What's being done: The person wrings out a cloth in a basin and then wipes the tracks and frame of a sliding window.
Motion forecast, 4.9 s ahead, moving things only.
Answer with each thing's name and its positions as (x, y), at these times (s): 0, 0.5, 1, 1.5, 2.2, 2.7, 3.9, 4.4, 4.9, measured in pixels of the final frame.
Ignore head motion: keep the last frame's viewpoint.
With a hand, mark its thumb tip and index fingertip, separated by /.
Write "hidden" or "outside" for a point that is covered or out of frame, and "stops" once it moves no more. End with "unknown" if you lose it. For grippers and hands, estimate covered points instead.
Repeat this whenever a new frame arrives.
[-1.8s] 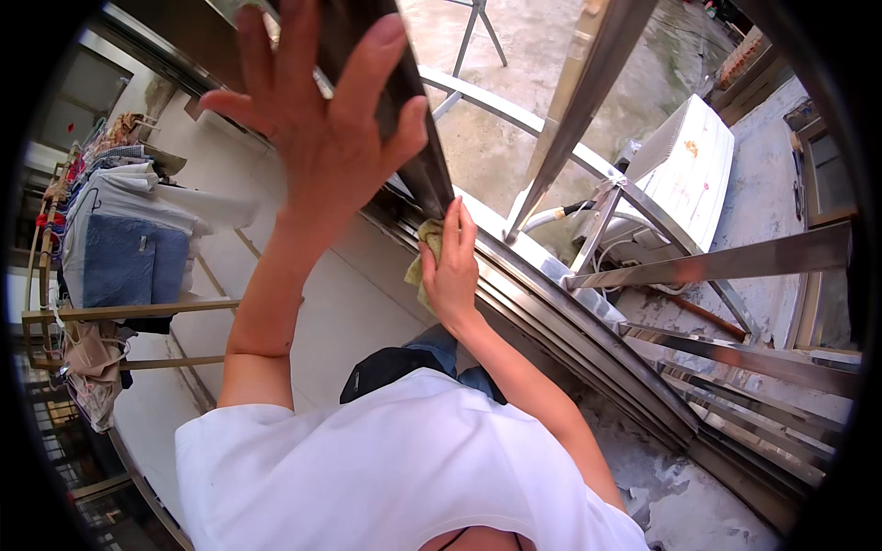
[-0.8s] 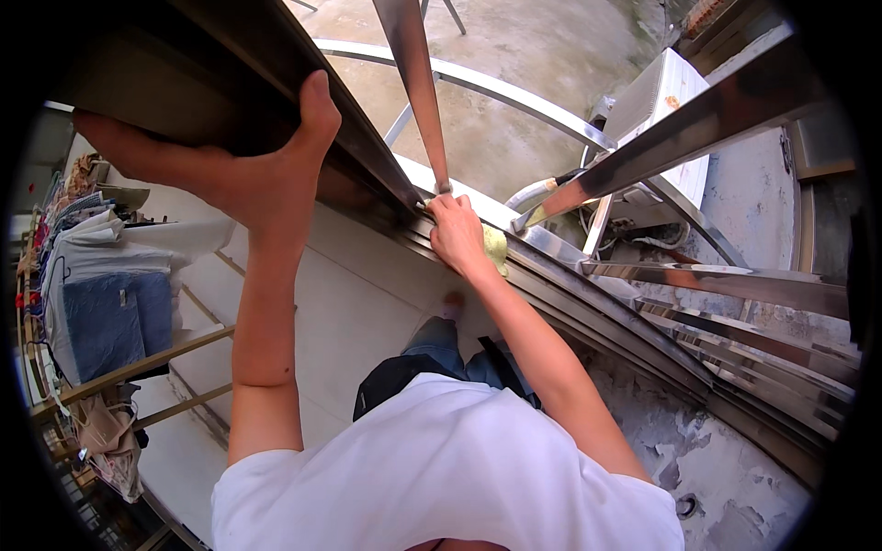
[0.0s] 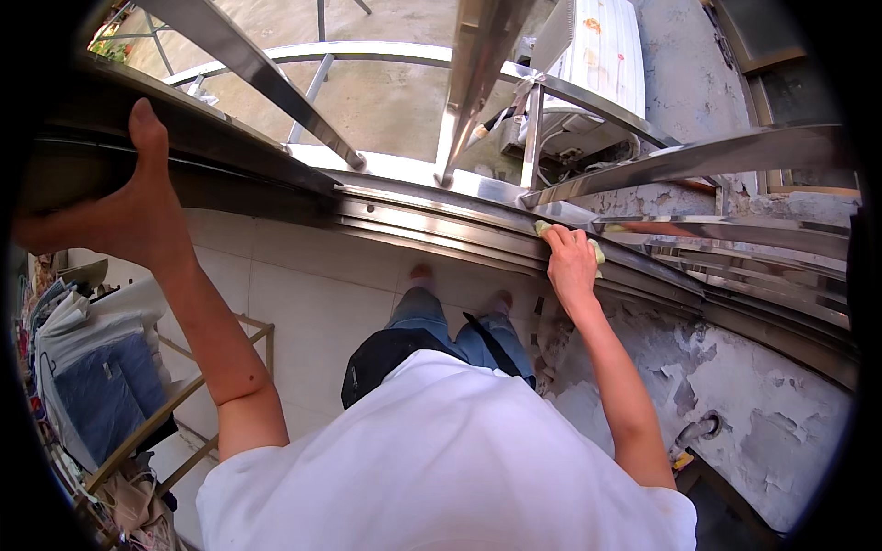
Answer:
yellow-green cleaning cloth: (584, 247) (641, 318) (633, 321) (554, 274) (639, 264) (683, 277) (671, 268) (688, 277) (688, 274)
dark metal-framed sliding window pane: (117, 158) (251, 157) stops
right hand: (556, 250)/(549, 236) (656, 313)/(668, 287) (648, 325)/(652, 296) (600, 338)/(601, 317) (611, 356)/(608, 346) (627, 372)/(625, 363) (636, 373)/(634, 365) stops

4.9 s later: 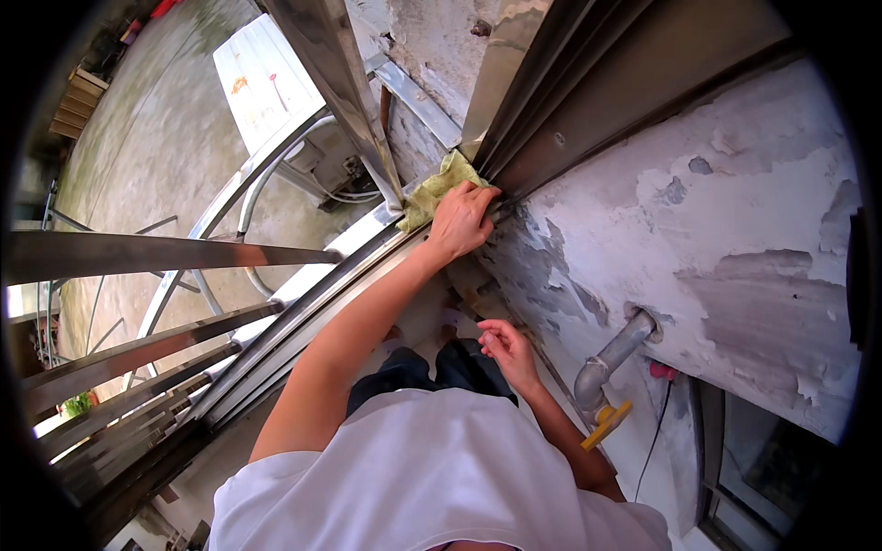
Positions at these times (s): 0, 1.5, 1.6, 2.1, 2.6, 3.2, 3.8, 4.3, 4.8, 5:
yellow-green cleaning cloth: (438, 189) (417, 335) (424, 340) (416, 361) (458, 288) (466, 288) (477, 282) (380, 342) (256, 437) (244, 447)
left hand: (484, 220)/(497, 195) (375, 342)/(364, 309) (388, 362)/(377, 322) (365, 349)/(374, 333) (476, 215)/(468, 200) (481, 216)/(494, 202) (483, 217)/(493, 208) (368, 305)/(381, 288) (239, 413)/(245, 400) (224, 426)/(226, 424)
right hand: (488, 333)/(482, 326) (444, 323)/(435, 308) (453, 316)/(436, 301) (427, 387)/(426, 348) (437, 321)/(468, 283) (453, 305)/(471, 273) (467, 292)/(483, 260) (378, 379)/(374, 349) (270, 463)/(256, 444) (257, 469)/(243, 452)

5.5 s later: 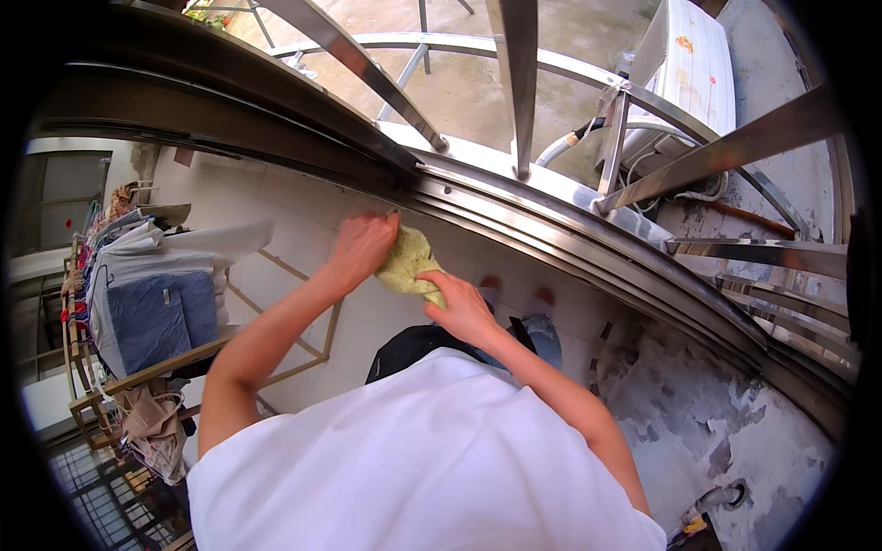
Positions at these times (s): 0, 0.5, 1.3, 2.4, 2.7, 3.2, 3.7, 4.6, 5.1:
yellow-green cleaning cloth: (409, 262) (411, 250) (396, 254) (556, 280) (618, 310) (728, 366) (740, 387) (378, 301) (375, 279)
dark metal-framed sliding window pane: (220, 90) (220, 90) (220, 90) (220, 90) (220, 90) (220, 90) (220, 90) (220, 90) (277, 93)
left hand: (391, 231)/(389, 228) (368, 237)/(360, 223) (386, 253)/(384, 244) (543, 293)/(562, 268) (603, 321)/(629, 301) (712, 374)/(736, 363) (726, 393)/(745, 392) (381, 314)/(383, 302) (364, 296)/(366, 287)
right hand: (427, 305)/(419, 275) (443, 284)/(452, 258) (418, 254)/(418, 241) (541, 296)/(543, 290) (609, 325)/(604, 324) (713, 374)/(712, 366) (729, 387)/(731, 375) (334, 153)/(310, 78) (317, 120)/(326, 82)

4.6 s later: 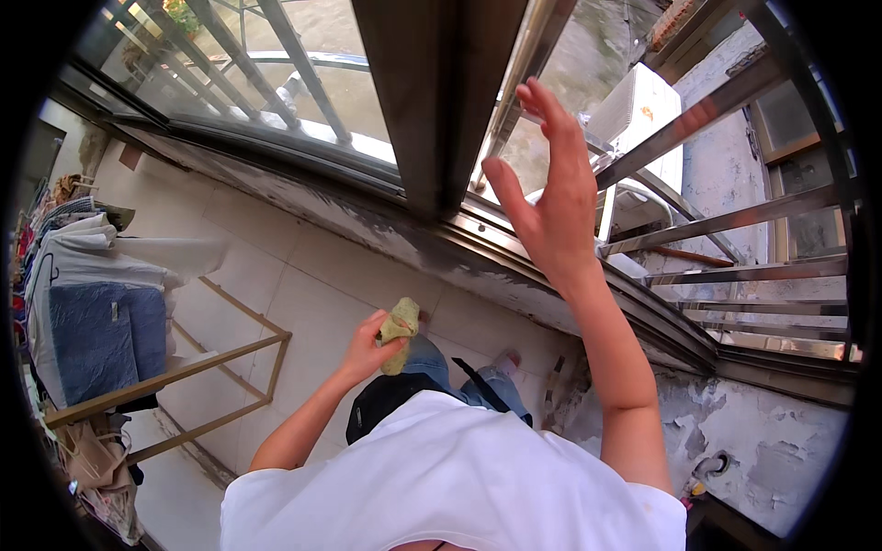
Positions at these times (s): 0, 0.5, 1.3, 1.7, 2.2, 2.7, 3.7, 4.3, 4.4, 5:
yellow-green cleaning cloth: (400, 331) (414, 306) (456, 277) (461, 243) (461, 235) (463, 237) (459, 236) stops
left hand: (404, 345)/(405, 332) (400, 324)/(404, 314) (429, 262)/(421, 251) (449, 256)/(448, 221) (449, 244)/(441, 228) (449, 237)/(444, 226) (446, 239)/(442, 224) (446, 247)/(443, 226) (445, 247)/(442, 226) (445, 245)/(439, 234)
right hand: (491, 168)/(527, 98) (438, 129)/(449, 96) (464, 274)/(470, 258) (458, 226)/(462, 219) (466, 242)/(468, 220) (471, 242)/(474, 230) (475, 234)/(472, 218) (469, 233)/(465, 218) stops

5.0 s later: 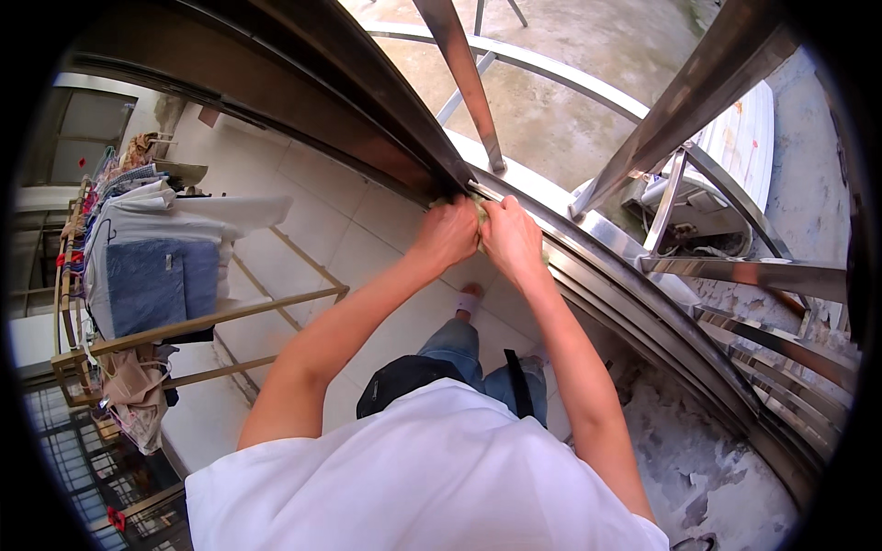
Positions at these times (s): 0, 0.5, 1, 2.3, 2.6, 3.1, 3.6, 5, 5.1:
yellow-green cleaning cloth: (481, 218) (514, 254) (499, 302) (551, 343) (528, 341) (537, 348) (507, 331) (684, 335) (630, 291)
left hand: (470, 229)/(464, 217) (495, 263)/(508, 239) (485, 310)/(502, 288) (543, 348)/(546, 333) (517, 345)/(525, 322) (513, 335)/(532, 314) (488, 331)/(504, 310) (487, 341)/(496, 332) (477, 338)/(486, 329)
right hand: (488, 223)/(488, 207) (526, 263)/(527, 246) (512, 322)/(518, 298) (552, 369)/(574, 340) (538, 394)/(548, 384) (580, 378)/(588, 351) (644, 314)/(645, 310) (644, 325)/(651, 318) (583, 287)/(592, 276)

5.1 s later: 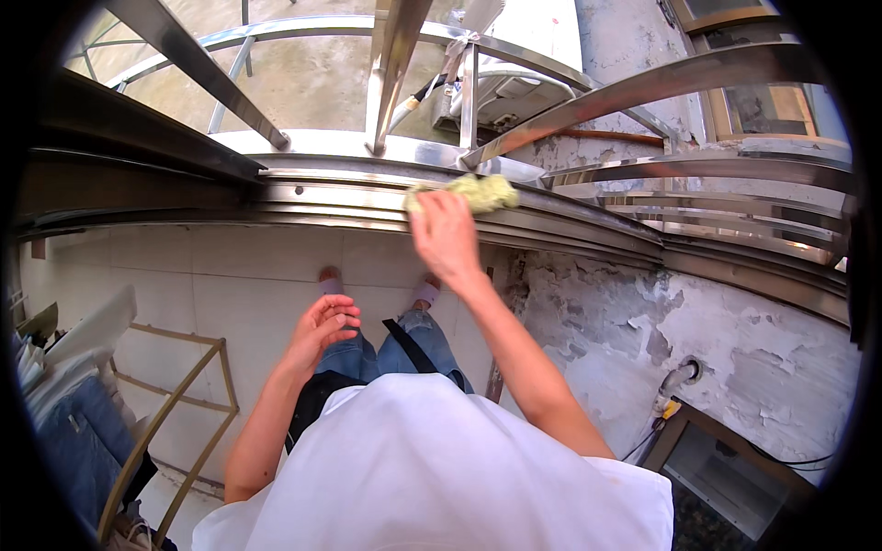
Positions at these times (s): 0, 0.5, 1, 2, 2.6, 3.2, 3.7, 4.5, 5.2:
yellow-green cleaning cloth: (470, 194) (261, 253) (287, 299) (299, 322) (289, 324) (290, 329) (289, 327) (349, 181) (369, 263)
left hand: (345, 317)/(349, 303) (277, 324)/(284, 310) (301, 314)/(293, 285) (280, 320)/(282, 297) (271, 320)/(272, 298) (267, 324)/(269, 302) (269, 322)/(272, 299) (264, 300)/(282, 285) (333, 288)/(332, 261)
right hand: (420, 213)/(425, 200) (254, 294)/(247, 282) (302, 291)/(296, 264) (320, 132)/(328, 123) (295, 188)/(284, 183) (350, 191)/(340, 187) (324, 154)/(329, 146) (317, 193)/(291, 181) (383, 275)/(367, 244)

